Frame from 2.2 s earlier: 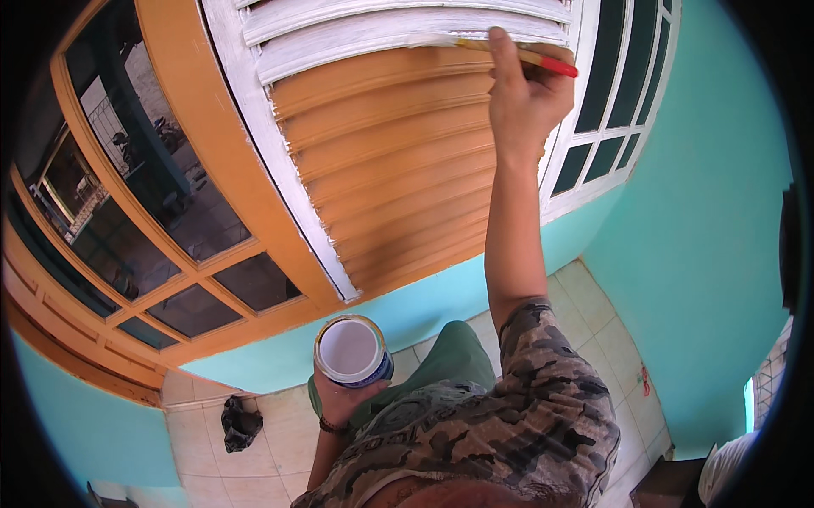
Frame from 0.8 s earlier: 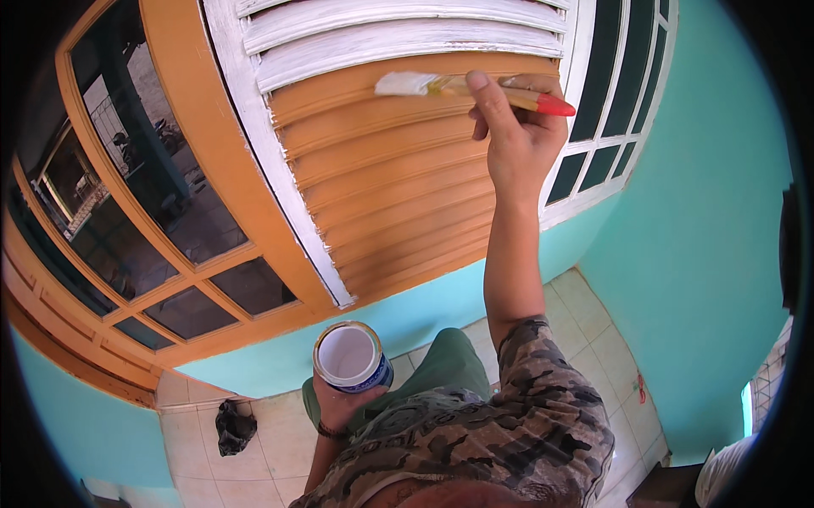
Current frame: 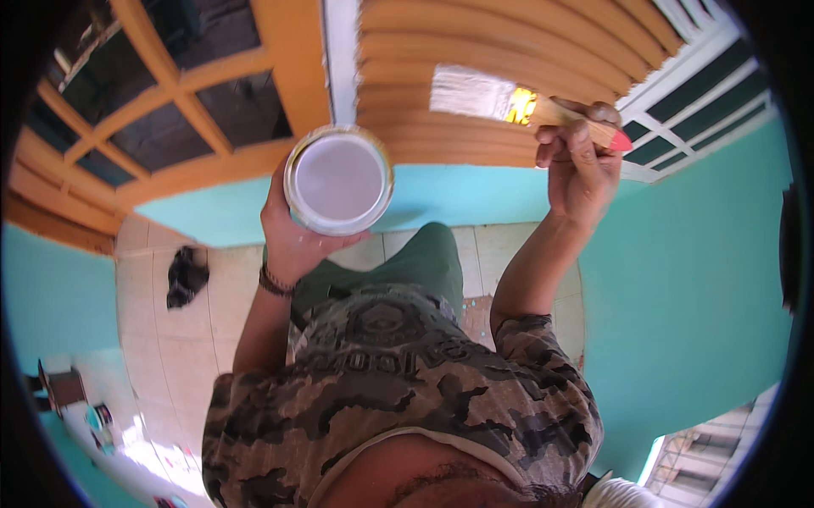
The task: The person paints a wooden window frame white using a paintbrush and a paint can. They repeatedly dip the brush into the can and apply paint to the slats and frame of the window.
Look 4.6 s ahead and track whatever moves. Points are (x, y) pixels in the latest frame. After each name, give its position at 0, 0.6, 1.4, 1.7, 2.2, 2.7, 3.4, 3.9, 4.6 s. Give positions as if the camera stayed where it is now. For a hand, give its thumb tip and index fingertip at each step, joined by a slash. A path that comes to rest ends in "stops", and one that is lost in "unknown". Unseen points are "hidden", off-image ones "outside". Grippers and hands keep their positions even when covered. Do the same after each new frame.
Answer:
wooden paintbrush with red tip: (534, 109) (493, 165) (460, 185) (461, 187) (357, 210) (277, 220) (286, 212) stops
blue can of white paint: (338, 183) (316, 206) (280, 208) (266, 189) (280, 210) (284, 218) (290, 216) (286, 218) (285, 220)
left hand: (367, 231)/(305, 149) (338, 232)/(264, 179) (324, 211)/(220, 206) (284, 207)/(210, 179) (293, 214)/(223, 193) (289, 218)/(229, 191) (307, 221)/(236, 195) (307, 222)/(234, 201) (301, 223)/(232, 203)
right hand: (579, 126)/(591, 106) (533, 188)/(532, 171) (493, 189)/(497, 172) (493, 193)/(496, 178) (381, 233)/(405, 194) (280, 239)/(276, 213) (287, 224)/(287, 199) (289, 217)/(289, 198) (288, 217)/(293, 200)

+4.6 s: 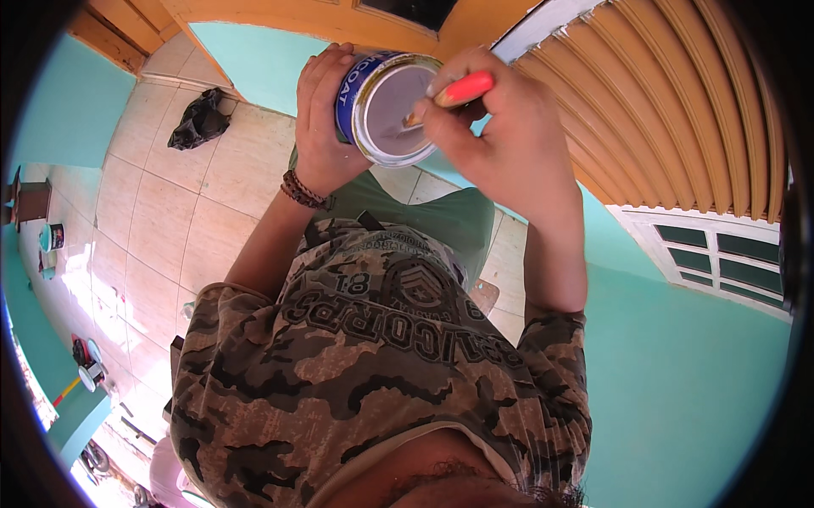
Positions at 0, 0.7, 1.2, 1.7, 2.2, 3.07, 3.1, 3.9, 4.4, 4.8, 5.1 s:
wooden paintbrush with red tip: (432, 105) (450, 104) (457, 113) (453, 112) (455, 111) (489, 112) (489, 112) (483, 108) (498, 120) (501, 139) (502, 134)
blue can of white paint: (393, 108) (389, 109) (396, 112) (397, 114) (393, 121) (409, 123) (409, 121) (404, 116) (402, 114) (414, 122) (412, 117)
left hand: (400, 122)/(348, 52) (400, 129)/(345, 59) (396, 131)/(362, 61) (398, 140)/(365, 68) (394, 146)/(361, 76) (402, 151)/(380, 79) (402, 150)/(381, 79) (396, 146)/(374, 76) (397, 141)/(369, 75) (406, 143)/(385, 73) (408, 143)/(380, 71)
right hand: (423, 107)/(444, 93) (448, 105)/(464, 93) (449, 117)/(461, 98) (452, 115)/(460, 105) (457, 120)/(464, 107) (484, 89)/(512, 87) (487, 88)/(516, 87) (482, 100)/(507, 90) (504, 121)/(526, 109) (516, 147)/(525, 135) (514, 143)/(524, 128)

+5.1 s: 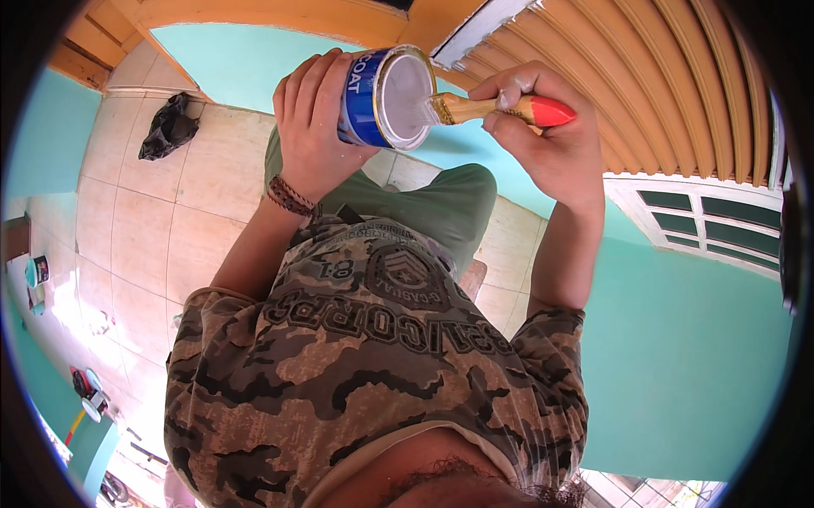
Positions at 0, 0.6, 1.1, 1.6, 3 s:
wooden paintbrush with red tip: (483, 108) (493, 116) (505, 118) (517, 142) (597, 193)
blue can of white paint: (387, 98) (376, 100) (390, 93) (416, 96) (523, 145)
left hand: (384, 126)/(351, 53) (382, 124)/(333, 56) (396, 128)/(351, 48) (411, 134)/(395, 45) (504, 191)/(512, 93)
right hand: (496, 117)/(506, 101) (535, 123)/(546, 113) (531, 132)/(553, 129) (510, 154)/(536, 151) (615, 207)/(603, 208)

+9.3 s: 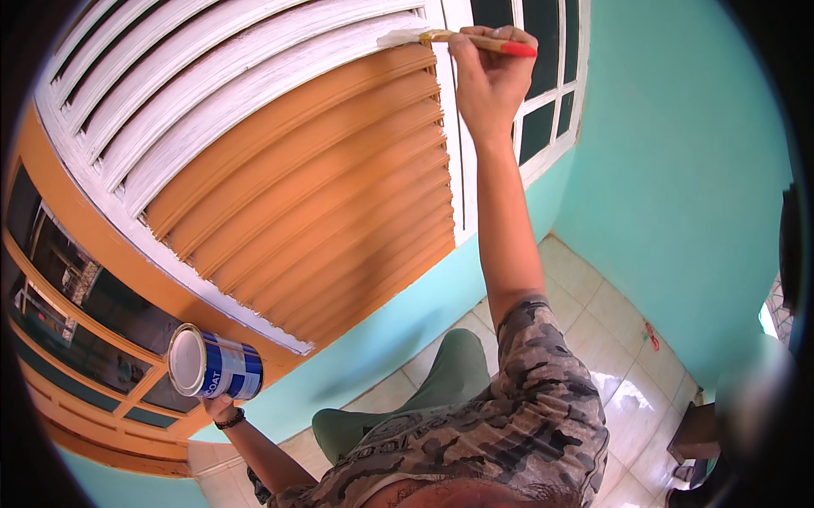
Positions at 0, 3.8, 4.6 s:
wooden paintbrush with red tip: (455, 39) (484, 12) (463, 19)
right hand: (462, 39)/(496, 33) (488, 3)/outside (468, 6)/outside

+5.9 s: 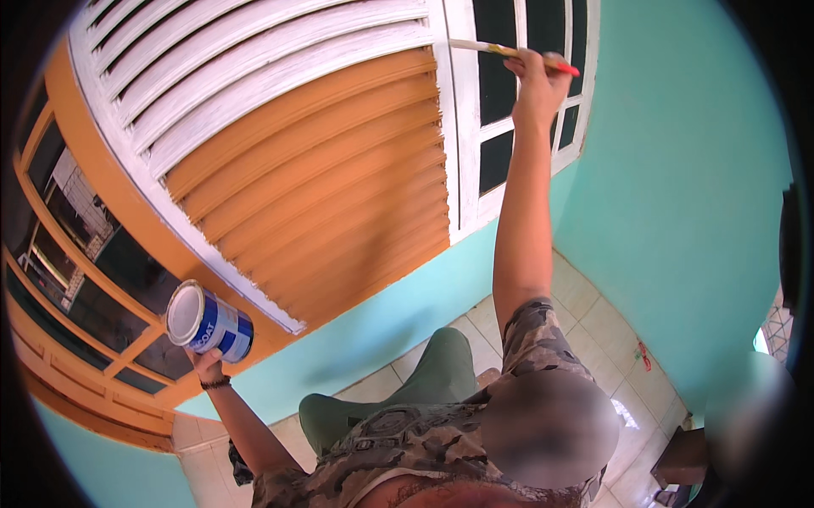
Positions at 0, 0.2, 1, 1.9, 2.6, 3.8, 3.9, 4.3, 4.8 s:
wooden paintbrush with red tip: (511, 53) (504, 159) (399, 295) (262, 345) (259, 382) (260, 389) (256, 381) (257, 387) (261, 373)
blue can of white paint: (209, 323) (217, 329) (277, 398) (268, 364) (284, 383) (276, 388) stops
left hand: (215, 351)/(187, 311) (228, 361)/(196, 324) (306, 418)/(260, 380) (288, 378)/(239, 346) (298, 392)/(250, 357) (292, 395)/(243, 369) stops
right hand: (524, 49)/(540, 53) (535, 161)/(527, 162) (413, 280)/(411, 277) (273, 349)/(257, 323) (262, 393)/(255, 375) (261, 393)/(253, 380) (259, 388)/(252, 376) (260, 390)/(255, 379) (265, 380)/(252, 367)

